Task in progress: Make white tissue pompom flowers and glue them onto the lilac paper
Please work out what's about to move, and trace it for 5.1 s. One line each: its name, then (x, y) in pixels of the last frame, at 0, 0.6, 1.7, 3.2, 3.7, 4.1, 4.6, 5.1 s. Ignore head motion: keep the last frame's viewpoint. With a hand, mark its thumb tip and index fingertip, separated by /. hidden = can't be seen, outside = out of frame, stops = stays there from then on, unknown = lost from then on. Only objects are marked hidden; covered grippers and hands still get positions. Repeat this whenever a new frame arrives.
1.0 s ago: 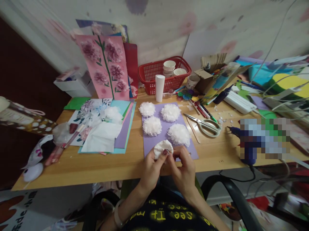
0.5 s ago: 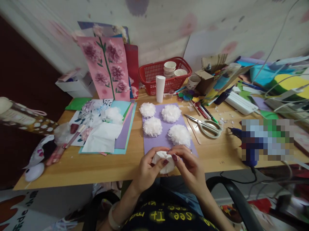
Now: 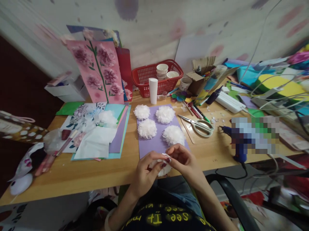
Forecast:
crumpled round white tissue piece: (162, 166) (161, 164) (157, 159) (147, 153) (147, 154) (147, 153) (150, 154) (153, 157)
flat white tissue sheet: (95, 142) (95, 142) (80, 132) (144, 151) stops
left hand: (164, 163)/(166, 160) (160, 159)/(161, 161) (79, 147)/(79, 144) (135, 172)/(146, 163) (138, 168)/(149, 163) (141, 169)/(150, 162) (144, 169)/(152, 163) (145, 167)/(153, 165)
right hand: (167, 158)/(169, 156) (163, 158)/(164, 158) (162, 153)/(163, 156) (154, 167)/(147, 162) (156, 157)/(154, 154) (151, 152)/(154, 151) (154, 152)/(160, 154) (158, 153)/(155, 151)

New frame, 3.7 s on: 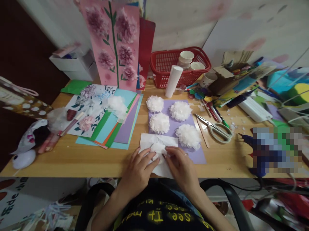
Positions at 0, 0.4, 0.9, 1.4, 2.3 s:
crumpled round white tissue piece: (158, 151) (158, 150) (161, 151) (164, 155) (161, 154)
left hand: (148, 164)/(160, 161) (150, 165)/(160, 160) (153, 165)/(162, 161) (154, 164)/(161, 162) (137, 160)/(148, 159)
right hand: (168, 156)/(166, 152) (163, 150)/(166, 149) (166, 150)/(172, 153) (173, 153)/(170, 151) (161, 173)/(156, 157)

